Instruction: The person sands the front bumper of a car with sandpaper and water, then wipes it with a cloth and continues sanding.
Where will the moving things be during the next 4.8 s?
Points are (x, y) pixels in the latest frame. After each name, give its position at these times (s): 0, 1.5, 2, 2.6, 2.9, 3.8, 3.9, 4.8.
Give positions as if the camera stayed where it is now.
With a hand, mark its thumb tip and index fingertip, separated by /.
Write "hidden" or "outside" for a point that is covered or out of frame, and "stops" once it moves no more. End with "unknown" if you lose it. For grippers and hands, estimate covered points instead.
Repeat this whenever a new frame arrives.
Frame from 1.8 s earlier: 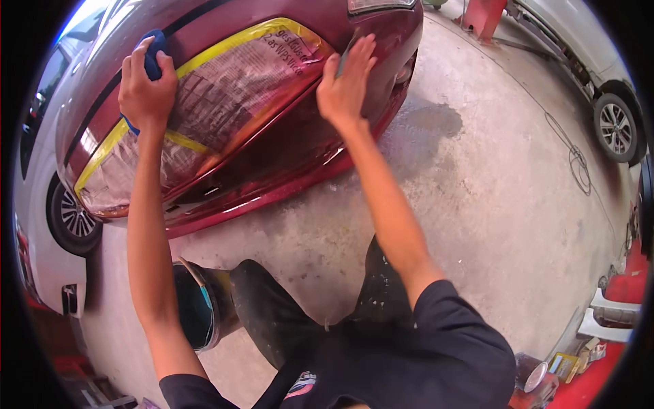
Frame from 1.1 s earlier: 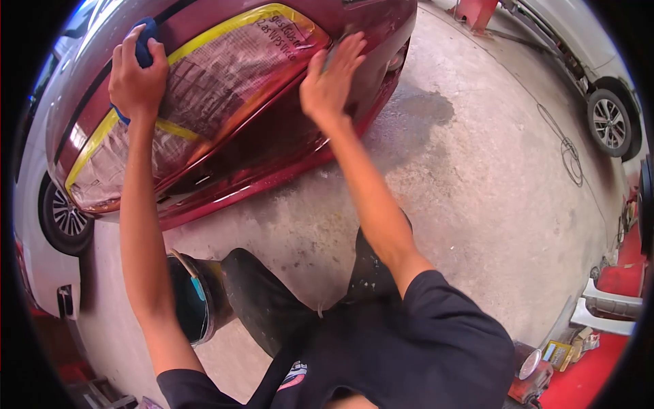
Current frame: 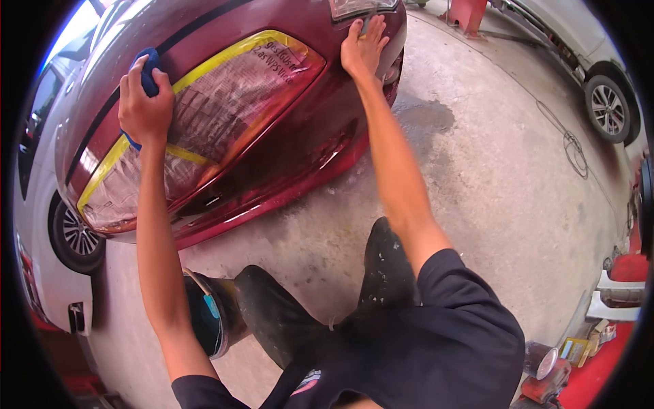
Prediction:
blue cloth: (149, 74) (149, 73) (149, 73) (149, 73) (149, 75) (351, 73) (355, 66) (384, 28)
grey sandpaper with yellow backing: (366, 28) (337, 61) (368, 34) (334, 71) (386, 51) (372, 148) stops
left hand: (155, 68)/(146, 54) (154, 69)/(146, 55) (155, 68)/(146, 54) (154, 68)/(146, 53) (155, 67)/(148, 54) (364, 102)/(380, 80) (369, 96)/(385, 74) (398, 54)/(407, 38)
right hand: (351, 28)/(374, 21) (327, 66)/(356, 47) (350, 42)/(374, 34) (330, 73)/(357, 53) (380, 55)/(382, 49) (375, 147)/(360, 155) (376, 147)/(360, 155) (373, 145)/(358, 147)

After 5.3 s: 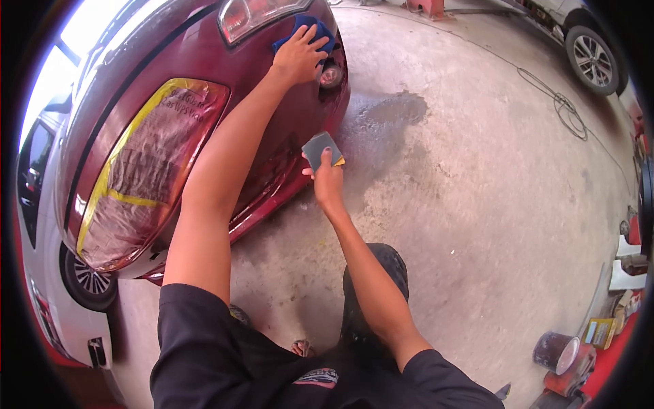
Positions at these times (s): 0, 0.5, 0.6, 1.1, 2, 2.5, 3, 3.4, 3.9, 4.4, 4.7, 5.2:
blue cloth: (308, 36) (287, 86) (288, 93) (241, 166) (89, 104) stops
grey sandpaper with yellow backing: (323, 151) (352, 147) (354, 146) (347, 144) (258, 126) (260, 137) (291, 99) (268, 126) (291, 103) (263, 134) (271, 98) (239, 126)
left hand: (317, 67)/(324, 54) (295, 123)/(305, 108) (292, 132)/(303, 115) (244, 193)/(254, 177) (89, 106)/(90, 93) stops
right hand: (330, 147)/(312, 151) (358, 146)/(343, 135) (359, 145)/(345, 135) (344, 143)/(332, 142) (251, 147)/(268, 124) (252, 135)/(283, 118) (270, 103)/(301, 92) (257, 123)/(286, 108) (275, 105)/(303, 95) (255, 129)/(284, 114) (249, 109)/(280, 90) (230, 131)/(260, 107)

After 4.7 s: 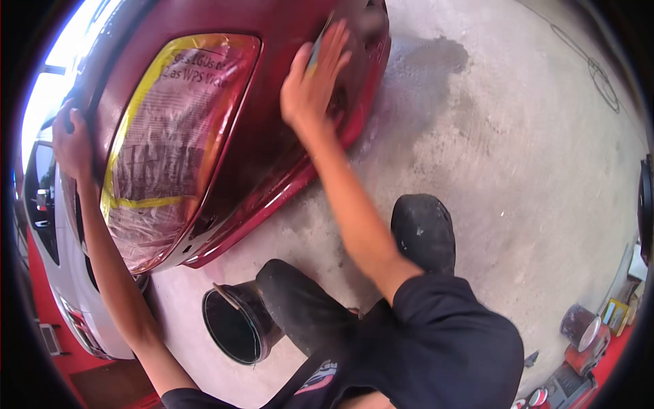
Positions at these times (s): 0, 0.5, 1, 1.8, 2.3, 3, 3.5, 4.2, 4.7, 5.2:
grey sandpaper with yellow backing: (318, 47) (278, 86) (303, 66) (276, 120) (302, 39) (302, 27) (286, 59) (291, 47) (275, 65) (335, 24)
right hand: (289, 62)/(328, 36) (267, 93)/(304, 59) (274, 78)/(317, 48) (266, 112)/(306, 77) (279, 56)/(316, 25) (274, 53)/(309, 18) (267, 70)/(297, 32) (267, 65)/(301, 30) (265, 70)/(295, 30) (308, 32)/(346, 17)

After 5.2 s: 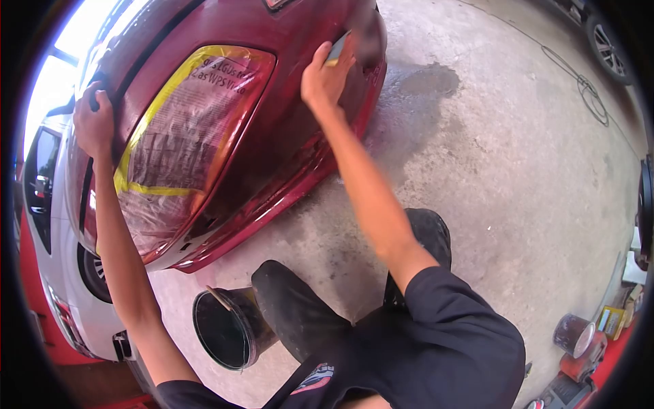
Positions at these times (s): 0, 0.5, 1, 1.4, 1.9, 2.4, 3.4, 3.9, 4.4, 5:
blue cloth: (94, 96) (95, 97) (94, 97) (94, 97) (94, 97) (94, 97) (282, 110) (340, 18) (339, 96) (306, 74)
grey sandpaper with yellow backing: (338, 48) (288, 126) (339, 84) (325, 99) (330, 103) (304, 107) (397, 128) (387, 138) (376, 142) (379, 141)
left hand: (98, 92)/(96, 80) (98, 92)/(95, 81) (97, 92)/(95, 80) (97, 91)/(95, 80) (97, 92)/(95, 81) (97, 93)/(94, 81) (294, 137)/(302, 114) (361, 43)/(367, 24) (335, 128)/(344, 111) (322, 106)/(332, 80)
right hand: (316, 54)/(348, 43) (287, 116)/(320, 94) (321, 89)/(352, 85) (309, 101)/(341, 96) (321, 98)/(346, 94) (289, 106)/(322, 85) (383, 135)/(383, 131) (375, 142)/(370, 148) (366, 146)/(360, 159) (369, 145)/(367, 159)

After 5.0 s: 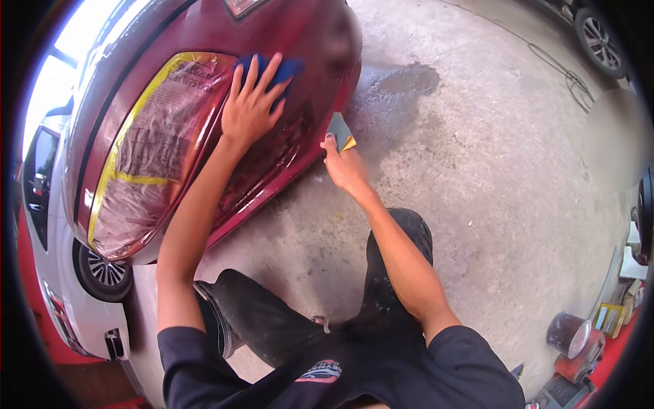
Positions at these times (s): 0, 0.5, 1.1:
blue cloth: (266, 74) (284, 90) (247, 134)
grey sandpaper with yellow backing: (340, 133) (328, 137) (346, 136)
left hand: (281, 101)/(289, 77) (286, 119)/(292, 100) (251, 159)/(257, 144)
right hand: (328, 136)/(331, 152) (315, 143)/(319, 156) (331, 146)/(335, 148)

